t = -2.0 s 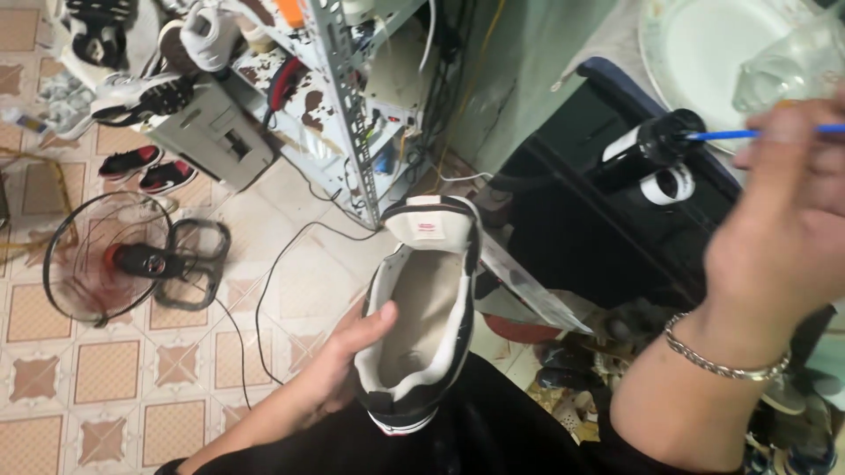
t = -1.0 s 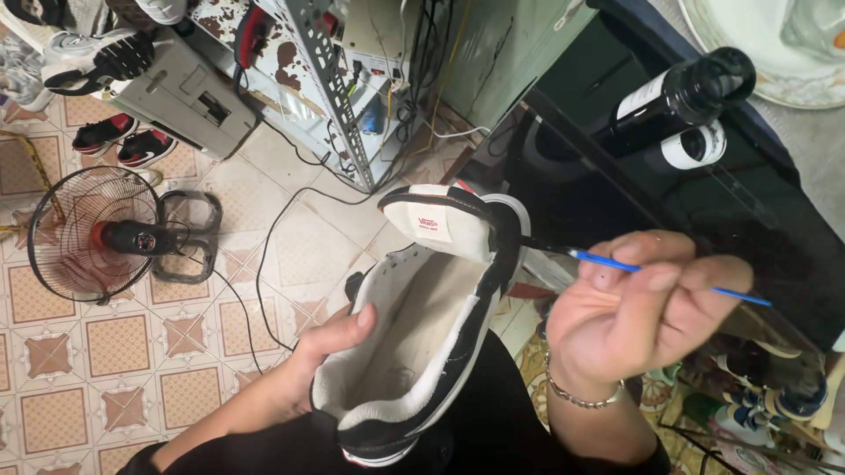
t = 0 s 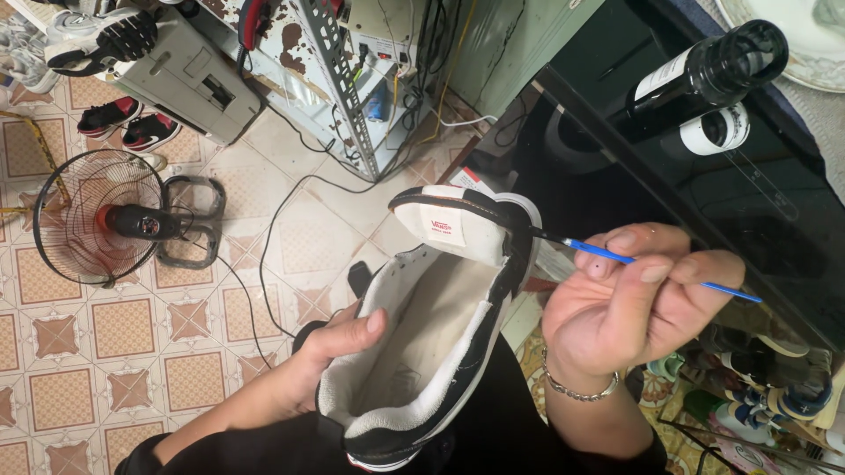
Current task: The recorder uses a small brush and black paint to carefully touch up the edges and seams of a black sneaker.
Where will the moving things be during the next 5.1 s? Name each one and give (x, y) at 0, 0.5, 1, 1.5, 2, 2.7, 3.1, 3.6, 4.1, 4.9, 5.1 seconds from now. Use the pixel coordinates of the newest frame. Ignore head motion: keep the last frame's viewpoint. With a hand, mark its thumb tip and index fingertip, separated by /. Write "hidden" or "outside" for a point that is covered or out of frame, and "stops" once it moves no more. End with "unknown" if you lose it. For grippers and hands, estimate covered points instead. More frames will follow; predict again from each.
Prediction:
black and white sneaker: (425, 327) (423, 330) (426, 331) (422, 331) (420, 331) (419, 252) (381, 275) (353, 235) (372, 223) (363, 235) (350, 264)
small blue paintbrush: (636, 261) (637, 269) (639, 275) (634, 275) (630, 274) (721, 315) outside hidden hidden hidden hidden
left hand: (378, 310)/(417, 292) (379, 314)/(429, 295) (382, 312)/(432, 293) (377, 311)/(430, 311) (370, 316)/(427, 312) (399, 355)/(382, 235) (334, 324)/(371, 284) (381, 314)/(373, 257) (375, 303)/(325, 201) (309, 274)/(339, 216) (313, 283)/(336, 215)
right hand: (654, 251)/(676, 264) (651, 259)/(673, 267) (648, 264)/(679, 272) (645, 266)/(673, 276) (652, 264)/(669, 274) (760, 323)/(735, 308) outside unknown

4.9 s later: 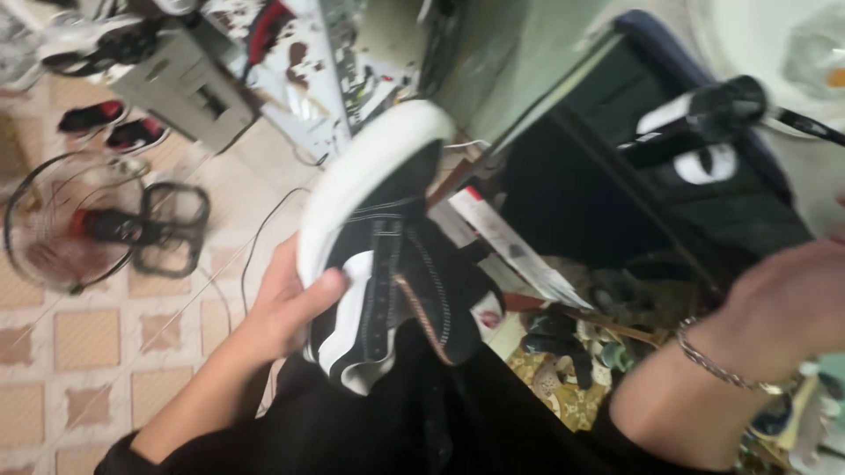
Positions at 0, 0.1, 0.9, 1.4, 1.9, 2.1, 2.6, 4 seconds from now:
black and white sneaker: (389, 244) (379, 270) (358, 304) (360, 304) (361, 305) (360, 306) (356, 305) (352, 307)
left hand: (340, 277)/(364, 224) (346, 286)/(365, 223) (339, 307)/(384, 246) (343, 302)/(384, 251) (344, 305)/(384, 248) (343, 307)/(385, 247) (340, 304)/(381, 247) (338, 307)/(378, 245)

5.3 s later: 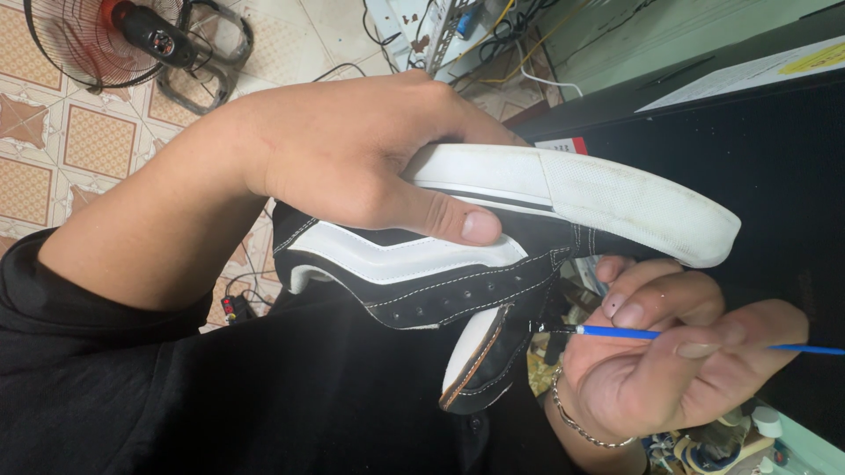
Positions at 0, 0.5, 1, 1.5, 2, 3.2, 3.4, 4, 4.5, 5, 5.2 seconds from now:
small blue paintbrush: (671, 336) (679, 335) (670, 358) (667, 360) (668, 351) (669, 347) (665, 352) (666, 360) (663, 348) (663, 351) (673, 348)
left hand: (496, 243)/(536, 189) (494, 234)/(529, 186) (496, 226)/(512, 187) (494, 226)/(506, 186) (496, 227)/(511, 184) (489, 228)/(509, 182) (489, 230)/(508, 186) (491, 230)/(508, 189) stops
right hand: (697, 326)/(713, 320) (698, 329)/(712, 326) (681, 361)/(708, 347) (676, 367)/(707, 349) (670, 359)/(703, 346) (663, 347)/(700, 337) (661, 354)/(698, 343) (662, 357)/(702, 347) (655, 348)/(695, 342) (660, 340)/(696, 339) (669, 333)/(699, 335)

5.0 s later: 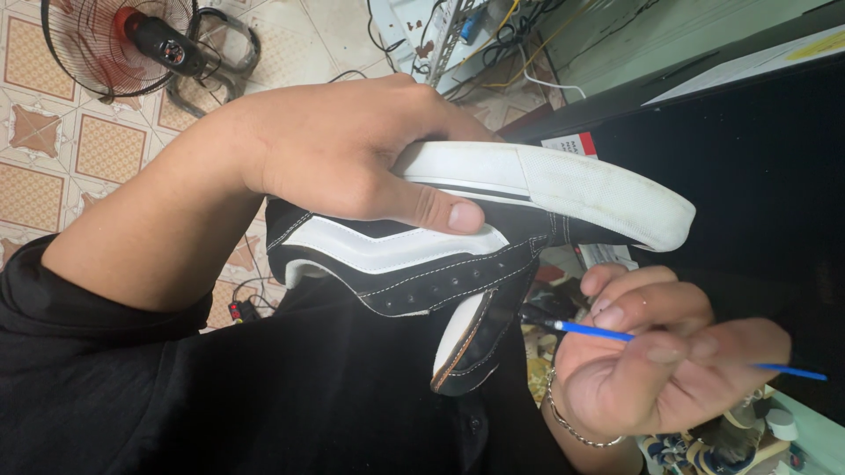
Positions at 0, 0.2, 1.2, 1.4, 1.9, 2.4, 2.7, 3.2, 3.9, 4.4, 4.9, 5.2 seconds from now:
black and white sneaker: (470, 240) (470, 240) (448, 149) (416, 159) (417, 173) (414, 173) (438, 186) (493, 186) (475, 217) (465, 214) (450, 219) (451, 219)
small blue paintbrush: (660, 343) (670, 339) outside outside outside outside outside outside (672, 339) (667, 335) (650, 338) (658, 329)
left hand: (475, 231)/(498, 187) (477, 231)/(500, 189) (433, 122)/(446, 103) (382, 127)/(406, 127) (369, 158)/(393, 129) (354, 134)/(387, 122) (377, 134)/(420, 145) (454, 135)/(483, 146) (472, 170)/(500, 159) (471, 170)/(497, 157) (466, 177)/(491, 154) (465, 176)/(493, 148)
right hand: (657, 332)/(693, 330) (665, 324)/(696, 326) outside outside outside outside outside outside (705, 334)/(710, 318) (697, 329)/(710, 310) (643, 326)/(689, 316) (649, 310)/(688, 312)

